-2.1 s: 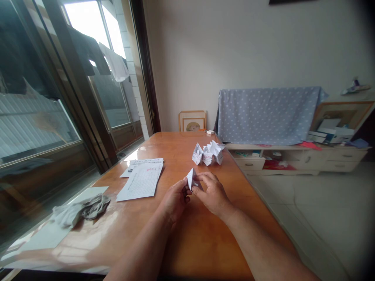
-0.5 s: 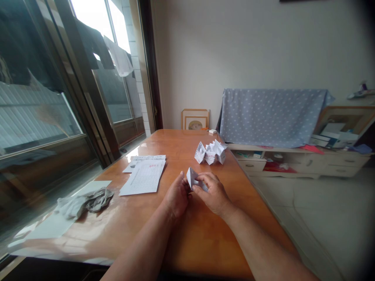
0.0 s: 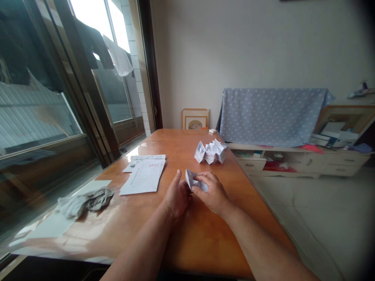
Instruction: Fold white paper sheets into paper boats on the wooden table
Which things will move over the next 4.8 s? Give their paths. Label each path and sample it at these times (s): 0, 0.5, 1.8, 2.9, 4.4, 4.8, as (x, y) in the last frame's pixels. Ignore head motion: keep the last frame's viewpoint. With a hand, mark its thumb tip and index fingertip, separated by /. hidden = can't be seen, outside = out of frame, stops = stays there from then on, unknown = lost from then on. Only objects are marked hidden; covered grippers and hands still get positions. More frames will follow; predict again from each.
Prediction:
white paper boat: (193, 180) (194, 181) (188, 179) (202, 169) (215, 164) (215, 164)
left hand: (181, 171)/(198, 181) (180, 171)/(198, 179) (180, 172)/(188, 176) (184, 173)/(186, 180) (189, 174)/(191, 181) (190, 175)/(191, 181)
right hand: (195, 188)/(193, 178) (195, 188)/(194, 177) (201, 185)/(201, 182) (212, 175)/(211, 175) (231, 164)/(230, 162) (219, 167)/(220, 165)

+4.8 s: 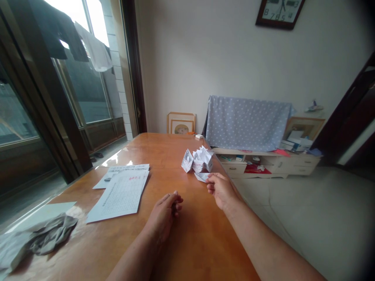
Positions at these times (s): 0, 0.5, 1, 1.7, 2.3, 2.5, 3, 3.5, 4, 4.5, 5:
left hand: (178, 192)/(179, 198) (179, 193)/(180, 199) (180, 193)/(180, 201) (179, 194)/(180, 201) (180, 194)/(180, 201) (180, 194)/(180, 200) (180, 194)/(180, 201) (179, 194)/(180, 201) (179, 194)/(179, 200) (179, 195)/(180, 202) (179, 202)/(177, 208)
right hand: (209, 180)/(209, 178) (187, 200)/(185, 200) (198, 192)/(195, 186) (199, 191)/(197, 185) (202, 187)/(201, 182) (203, 186)/(204, 179) (202, 187)/(205, 179) (201, 188)/(203, 181) (200, 189)/(200, 182) (190, 199)/(194, 204) (188, 202)/(193, 207)

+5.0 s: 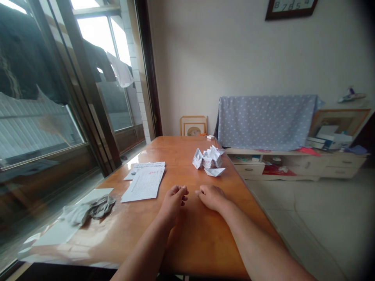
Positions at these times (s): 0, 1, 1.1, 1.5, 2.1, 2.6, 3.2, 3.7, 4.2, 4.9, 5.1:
white paper sheet: (144, 183) (144, 183) (144, 183) (143, 182) (142, 181) (139, 179) (163, 190) (190, 200) (192, 192) (189, 195) (188, 195)
left hand: (188, 187)/(187, 193) (153, 196)/(152, 192) (156, 196)/(153, 192) (155, 196)/(152, 195) (149, 196)/(149, 198) (146, 192)/(146, 194) (177, 199)/(176, 202) (193, 190)/(189, 196) (190, 196)/(188, 201) (190, 210)/(187, 212) (190, 212)/(188, 214)
right hand: (197, 192)/(202, 197) (197, 194)/(205, 199) (198, 194)/(205, 199) (198, 194)/(205, 199) (198, 194)/(205, 199) (198, 194)/(205, 198) (193, 199)/(188, 181) (198, 205)/(195, 206) (202, 193)/(200, 196) (204, 196)/(207, 194) (202, 196)/(200, 195)

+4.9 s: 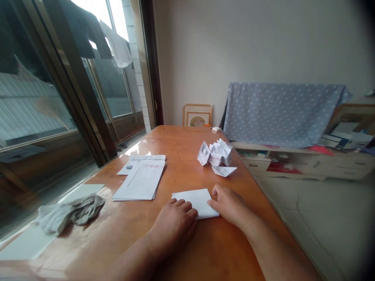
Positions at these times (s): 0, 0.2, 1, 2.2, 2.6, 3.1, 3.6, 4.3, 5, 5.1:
left hand: (195, 221)/(192, 224) (195, 225)/(193, 227) (191, 218)/(195, 220) (190, 217)/(194, 212) (189, 217)/(194, 211) (189, 217)/(193, 211) (189, 217)/(194, 211) (189, 215)/(195, 210) (185, 213)/(192, 207) (184, 214)/(192, 207)
right hand: (211, 201)/(215, 199) (210, 203)/(207, 201) (212, 211)/(206, 209) (210, 209)/(204, 204) (210, 209)/(204, 202) (210, 208)/(203, 201) (210, 208)/(204, 201) (210, 208)/(204, 201) (210, 212)/(203, 202) (211, 212)/(204, 203)

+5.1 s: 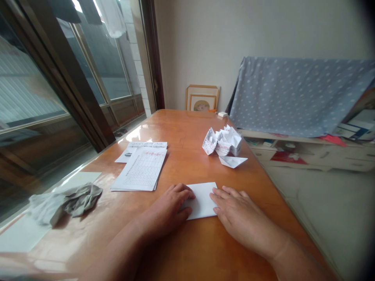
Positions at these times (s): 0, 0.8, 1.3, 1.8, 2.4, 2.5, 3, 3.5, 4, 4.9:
left hand: (189, 209)/(197, 201) (191, 211)/(195, 203) (188, 212)/(194, 202) (188, 212)/(193, 202) (181, 204)/(194, 201) (181, 203)/(194, 202) (181, 207)/(194, 203) (191, 220)/(194, 203) (190, 220)/(194, 202) (206, 216)/(200, 193)
right hand: (219, 208)/(210, 196) (196, 236)/(193, 209) (198, 252)/(205, 216) (211, 242)/(223, 212) (162, 265)/(185, 222) (155, 269)/(179, 222) (167, 270)/(184, 224) (221, 219)/(224, 217) (202, 200)/(197, 195) (208, 203)/(205, 195)

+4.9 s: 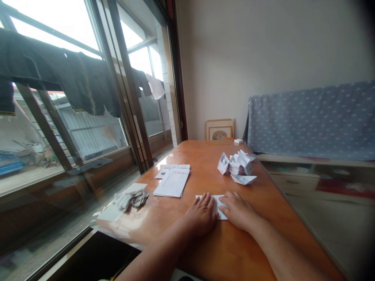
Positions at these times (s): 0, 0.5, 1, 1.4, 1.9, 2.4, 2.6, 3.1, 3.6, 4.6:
white paper sheet: (217, 206) (218, 206) (219, 206) (217, 205) (219, 206) (217, 205) (218, 206) (220, 207) (219, 201) (218, 193)
left hand: (219, 214)/(215, 199) (219, 214)/(215, 198) (222, 218)/(216, 198) (217, 215)/(216, 199) (223, 217)/(216, 198) (223, 217)/(216, 198) (223, 218)/(217, 198) (224, 220)/(218, 199) (223, 223)/(221, 203) (209, 200)/(216, 197)
right hand: (221, 206)/(219, 202) (222, 202)/(221, 192) (222, 197)/(221, 195) (220, 208)/(225, 214) (228, 205)/(232, 210) (223, 202)/(220, 194) (222, 201)/(220, 193) (223, 202)/(222, 194) (224, 198)/(222, 192) (226, 181)/(225, 192)

